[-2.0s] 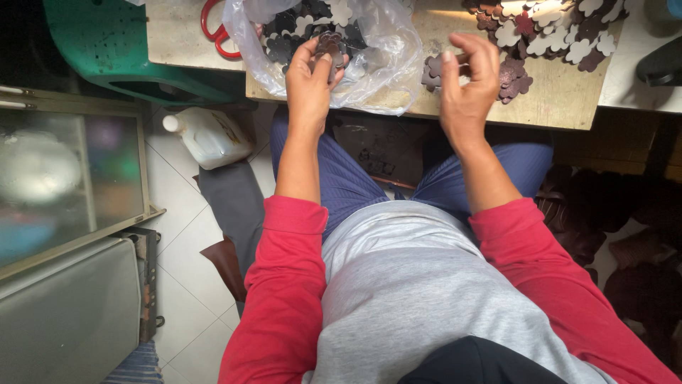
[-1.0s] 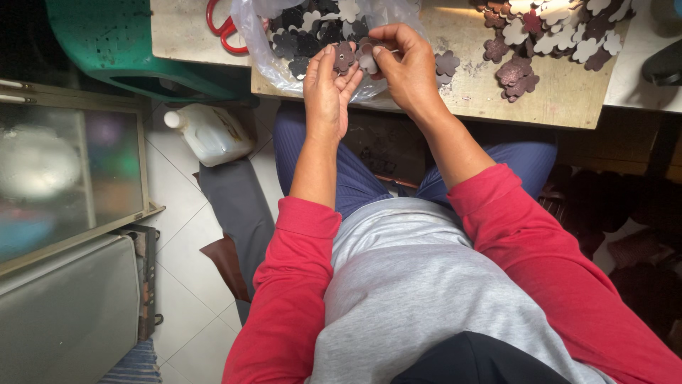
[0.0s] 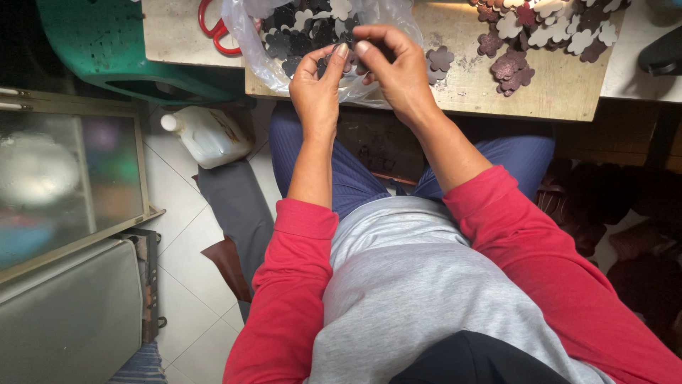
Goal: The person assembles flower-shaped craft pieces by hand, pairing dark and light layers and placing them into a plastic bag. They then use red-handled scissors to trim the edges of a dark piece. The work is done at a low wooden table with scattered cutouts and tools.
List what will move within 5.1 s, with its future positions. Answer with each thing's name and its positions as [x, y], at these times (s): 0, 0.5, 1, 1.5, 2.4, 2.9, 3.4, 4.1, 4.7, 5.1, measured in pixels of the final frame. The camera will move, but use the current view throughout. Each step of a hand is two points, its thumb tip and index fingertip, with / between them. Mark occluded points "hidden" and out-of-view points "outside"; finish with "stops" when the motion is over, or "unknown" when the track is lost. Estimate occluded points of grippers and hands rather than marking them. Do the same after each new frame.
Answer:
brown leather flower with center stud: [347, 58] [348, 59] [354, 66] [382, 67] [552, 80] stops
small dark leather flower: [362, 64] [349, 67] [338, 70] [327, 73] [368, 79] [332, 75] [351, 92] [363, 87] [341, 101] [346, 97]
plain brown leather flower: hidden hidden hidden hidden [472, 72] [391, 68] [384, 81] [388, 78] [368, 73] [364, 85]
left hand: [338, 48]/[341, 46] [340, 54]/[341, 54] [329, 47]/[336, 53] [318, 56]/[328, 55] [369, 74]/[370, 61] [341, 66]/[343, 60] [369, 75]/[367, 70] [352, 77]/[357, 64] [355, 86]/[347, 73] [361, 87]/[354, 73]
right hand: [360, 51]/[359, 38] [365, 47]/[360, 41] [353, 66]/[354, 69] [397, 68]/[394, 69] [492, 69]/[477, 50] [393, 55]/[389, 35] [386, 68]/[382, 50] [396, 76]/[394, 44] [382, 62]/[381, 52] [373, 71]/[371, 71]

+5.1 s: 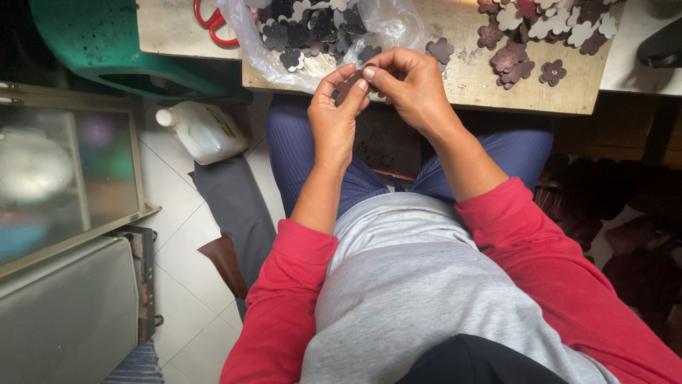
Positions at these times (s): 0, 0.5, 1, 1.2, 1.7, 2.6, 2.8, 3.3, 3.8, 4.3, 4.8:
small dark leather flower: [345, 91] [358, 87] [341, 93] [345, 91] [357, 79] hidden hidden hidden hidden hidden hidden
plain brown leather flower: [363, 78] [378, 72] [370, 77] [373, 77] [391, 61] [372, 66] [368, 82] [371, 79] [366, 76] [372, 81] [374, 86]
left hand: [360, 80]/[353, 66] [339, 91]/[349, 57] [338, 76]/[344, 73] [325, 78]/[344, 69] [351, 81]/[346, 58] [349, 67]/[341, 46] [365, 74]/[358, 59] [360, 73]/[357, 70] [352, 73]/[356, 75] [357, 77]/[363, 82] [357, 79]/[364, 78]
right hand: [373, 64]/[370, 63] [374, 64]/[368, 55] [375, 68]/[379, 63] [378, 66]/[384, 62] [394, 56]/[396, 44] [384, 68]/[370, 51] [374, 76]/[364, 66] [372, 78]/[375, 81] [371, 77]/[367, 64] [418, 40]/[388, 54] [380, 67]/[377, 68]

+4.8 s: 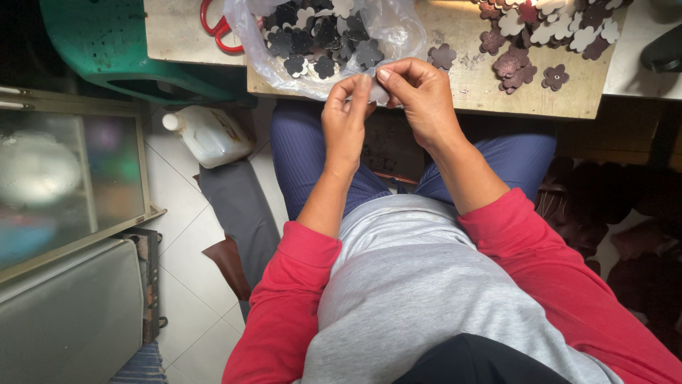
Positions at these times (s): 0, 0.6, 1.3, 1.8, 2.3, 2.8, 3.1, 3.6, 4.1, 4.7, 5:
red-handled scissors: [218, 27] [218, 27] outside outside [399, 83] [441, 102] [474, 89] [490, 92] [423, 140] [419, 139] [418, 138]
plain brown leather flower: [376, 91] [383, 81] hidden hidden hidden [399, 97] [410, 116] [414, 119] [384, 104] stops
left hand: [360, 84]/[366, 83] [378, 83]/[381, 72] [402, 79]/[423, 79] [387, 77]/[400, 69] [382, 63]/[405, 67] [411, 96]/[411, 80] [409, 116]/[401, 85] [416, 121]/[418, 108] [394, 107]/[388, 87] stops
right hand: [383, 72]/[379, 73] [378, 61]/[376, 55] [194, 18]/outside outside [484, 125]/[483, 92] [430, 130]/[444, 118] [436, 125]/[455, 110] [437, 119]/[455, 111] [418, 170]/[410, 159] [414, 163]/[414, 170] [413, 164]/[415, 171]

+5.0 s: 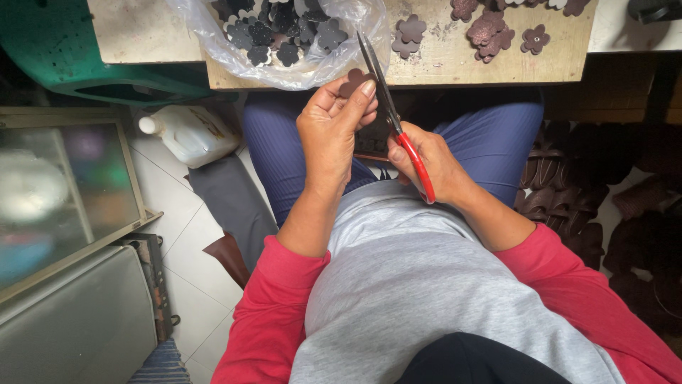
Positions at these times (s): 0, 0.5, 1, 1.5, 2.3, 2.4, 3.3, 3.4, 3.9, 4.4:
right hand: [390, 150]/[396, 156] [389, 149]/[397, 153] [390, 148]/[400, 153] [398, 139]/[400, 156] [395, 143]/[396, 154] [395, 143]/[397, 153] [393, 143]/[398, 156] [393, 143]/[399, 156] [395, 142]/[401, 157] [400, 138]/[407, 160]

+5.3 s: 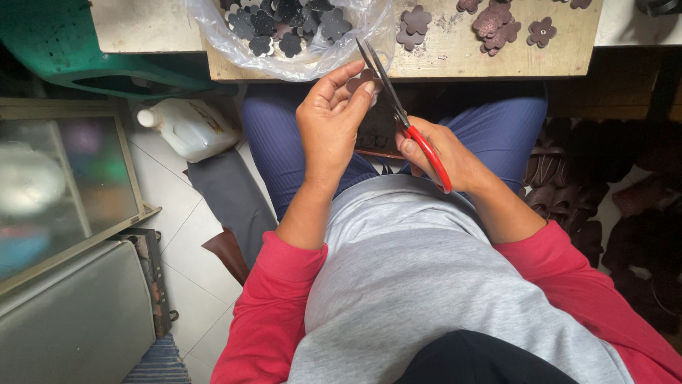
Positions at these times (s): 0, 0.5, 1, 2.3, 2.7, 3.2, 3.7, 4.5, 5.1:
plain brown leather flower: [365, 85] [366, 86] [364, 88] [358, 87] [374, 96] [378, 93] [382, 93] [387, 89] [388, 90]
left hand: [369, 87]/[362, 62] [370, 89]/[364, 64] [368, 90]/[362, 67] [357, 82]/[358, 72] [365, 84]/[370, 82] [374, 85]/[375, 80] [376, 80]/[380, 80] [381, 86]/[382, 86] [381, 87]/[381, 86]
right hand: [400, 143]/[403, 149] [400, 141]/[406, 152] [403, 144]/[404, 151] [414, 138]/[399, 146] [403, 147]/[393, 146] stops

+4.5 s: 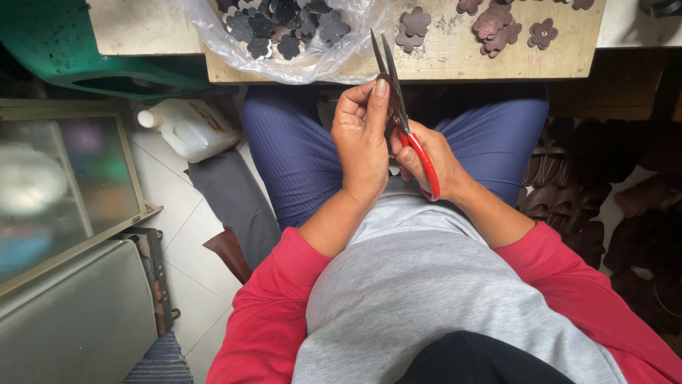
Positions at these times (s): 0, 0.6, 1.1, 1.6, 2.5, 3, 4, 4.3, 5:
plain brown leather flower: [386, 92] [386, 93] [386, 94] [387, 94] [386, 95] [384, 97] [384, 104] stops
right hand: [404, 152]/[398, 151] [405, 152]/[401, 153] [402, 150]/[403, 154] [406, 152]/[405, 154] [404, 151]/[407, 156] [405, 150]/[411, 156] stops

